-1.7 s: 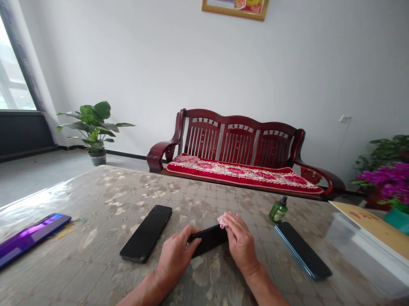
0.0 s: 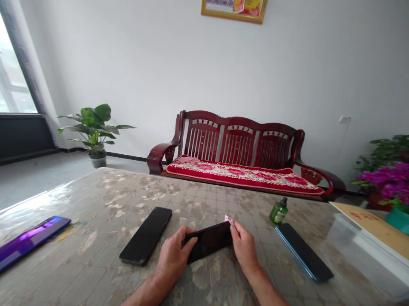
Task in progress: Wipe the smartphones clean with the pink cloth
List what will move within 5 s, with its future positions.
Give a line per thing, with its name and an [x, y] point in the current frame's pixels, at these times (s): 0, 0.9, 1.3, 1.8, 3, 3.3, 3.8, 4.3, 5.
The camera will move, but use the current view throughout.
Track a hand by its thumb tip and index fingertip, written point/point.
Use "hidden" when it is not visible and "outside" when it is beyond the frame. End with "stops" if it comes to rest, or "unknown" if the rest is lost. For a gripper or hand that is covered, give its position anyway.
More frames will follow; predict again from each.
dark blue-black smartphone: [209, 241] [217, 258] [215, 263] [219, 258] [223, 259] stops
small pink cloth: [229, 220] [230, 220] [223, 222] [227, 220] [221, 221] [222, 221] [221, 250] [222, 230] [219, 225]
left hand: [194, 238]/[194, 238] [214, 261]/[214, 255] [212, 246]/[228, 269] [211, 291]/[215, 243] [214, 302]/[221, 263] [215, 299]/[221, 265] [224, 297]/[224, 271] [224, 289]/[225, 278] [218, 289]/[224, 285]
right hand: [231, 224]/[227, 218] [232, 223]/[228, 218] [226, 224]/[221, 222] [229, 219]/[224, 218] [222, 223]/[217, 219] [224, 222]/[220, 218] [227, 253]/[215, 249] [215, 243]/[215, 232] [222, 231]/[212, 223]

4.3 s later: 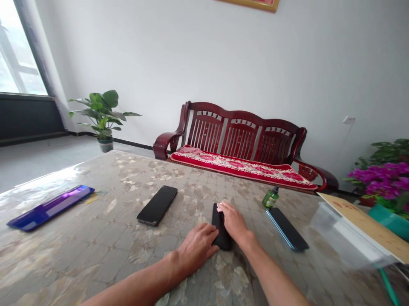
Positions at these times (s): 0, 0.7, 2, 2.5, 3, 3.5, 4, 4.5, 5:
dark blue-black smartphone: [220, 226] [221, 228] [220, 222] [221, 222] [227, 214] [220, 209] [212, 204] stops
small pink cloth: [220, 207] [217, 204] [216, 204] [218, 219] [230, 216] [224, 210] [218, 201] [213, 196] [215, 203]
left hand: [218, 248]/[219, 241] [213, 248]/[219, 246] [215, 245]/[218, 245] [196, 223]/[220, 208] [210, 217]/[225, 208] [208, 215]/[212, 205] [204, 213]/[206, 199] stops
right hand: [213, 217]/[214, 208] [220, 209]/[211, 203] [220, 212]/[214, 205] [215, 242]/[215, 220] [242, 233]/[227, 216] [231, 216]/[219, 209] [217, 212]/[215, 200] [212, 206]/[210, 196] [212, 214]/[213, 201]

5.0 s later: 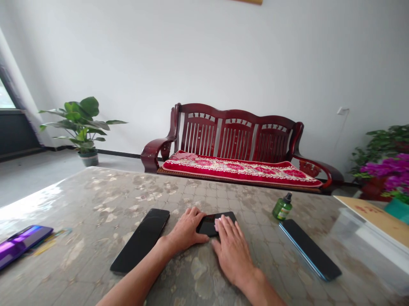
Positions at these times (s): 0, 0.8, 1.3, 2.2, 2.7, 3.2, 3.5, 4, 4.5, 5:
small pink cloth: [218, 224] [225, 221] [226, 223] [228, 224] [237, 226] [222, 221] [219, 224] [221, 221] [220, 221] [218, 218]
right hand: [215, 240]/[216, 220] [224, 239]/[223, 218] [230, 223]/[224, 222] [232, 221]/[228, 221] [239, 212]/[237, 217] [225, 225]/[219, 223] [218, 238]/[217, 217] [218, 236]/[220, 215] [217, 234]/[220, 214] [215, 230]/[218, 211]

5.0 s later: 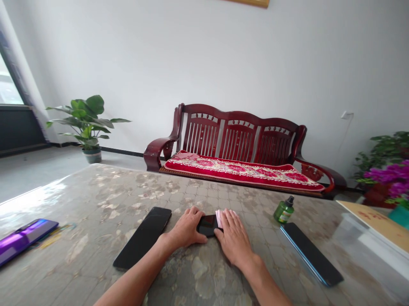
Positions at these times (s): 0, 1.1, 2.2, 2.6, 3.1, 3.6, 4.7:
dark blue-black smartphone: [212, 224] [216, 224] [218, 226] [218, 225] [218, 226] [217, 228] [217, 232]
left hand: [203, 240]/[205, 219] [203, 239]/[206, 217] [205, 238]/[212, 219] [205, 237]/[212, 220] [205, 238]/[213, 221] [206, 238]/[214, 222] [208, 241]/[216, 224]
right hand: [216, 230]/[219, 212] [229, 221]/[224, 209] [226, 222]/[219, 209] [231, 219]/[224, 208] [229, 221]/[222, 209] [225, 220]/[220, 212] [225, 222]/[223, 225]

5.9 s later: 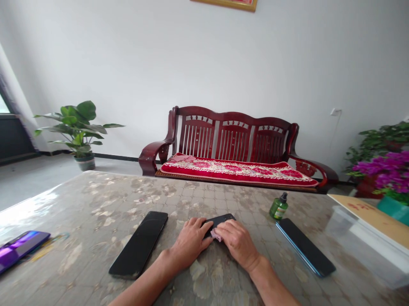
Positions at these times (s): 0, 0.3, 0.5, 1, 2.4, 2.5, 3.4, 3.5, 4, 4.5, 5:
dark blue-black smartphone: [215, 227] [214, 228] [217, 228] [216, 234] [219, 246] [218, 245] [218, 242] [217, 242] [217, 241] stops
small pink cloth: [216, 235] [221, 225] [236, 214] [226, 224] [218, 229] [217, 225] [217, 231] [217, 224] [217, 233] [215, 235] [211, 235]
left hand: [209, 236]/[214, 224] [207, 241]/[213, 227] [208, 243]/[213, 228] [211, 249]/[212, 231] [217, 279]/[219, 254] [218, 278]/[219, 255] [217, 272]/[219, 250] [217, 271]/[218, 255] [214, 267]/[217, 258] [221, 268]/[221, 255] [212, 266]/[214, 271]
right hand: [218, 233]/[214, 235] [224, 226]/[218, 222] [237, 213]/[233, 211] [235, 225]/[222, 219] [216, 234]/[210, 233] [216, 232]/[210, 227] [219, 237]/[210, 232] [219, 230]/[210, 224] [218, 242]/[208, 236] [218, 246]/[205, 243] [213, 246]/[202, 242]

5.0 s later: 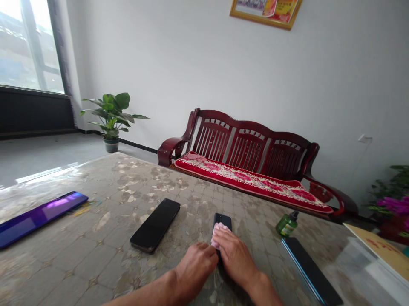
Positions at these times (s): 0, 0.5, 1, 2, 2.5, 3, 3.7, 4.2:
small pink cloth: [219, 233] [220, 234] [220, 239] [228, 237] [225, 237] stops
right hand: [219, 243]/[208, 238] [220, 243]/[210, 241] [224, 258]/[209, 244] [235, 237]/[228, 227] [230, 240]/[223, 230] [231, 242]/[226, 228] [232, 241]/[225, 235] [229, 244]/[222, 236]

